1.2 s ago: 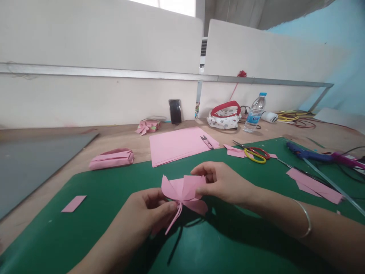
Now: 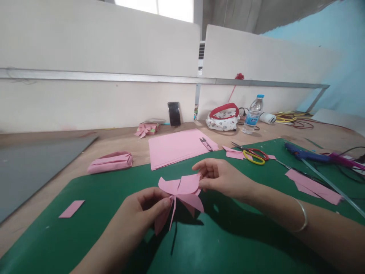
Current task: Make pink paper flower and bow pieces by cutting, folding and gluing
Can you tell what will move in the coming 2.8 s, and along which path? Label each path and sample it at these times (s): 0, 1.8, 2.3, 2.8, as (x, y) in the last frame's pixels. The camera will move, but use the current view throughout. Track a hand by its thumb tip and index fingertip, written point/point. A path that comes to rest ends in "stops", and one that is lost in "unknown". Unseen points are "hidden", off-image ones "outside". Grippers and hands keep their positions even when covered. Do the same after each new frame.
pink paper bow cutout: (179, 196) hidden hidden (138, 177)
right hand: (200, 187)/(193, 173) (237, 148)/(239, 148) (250, 151)/(249, 148) unknown

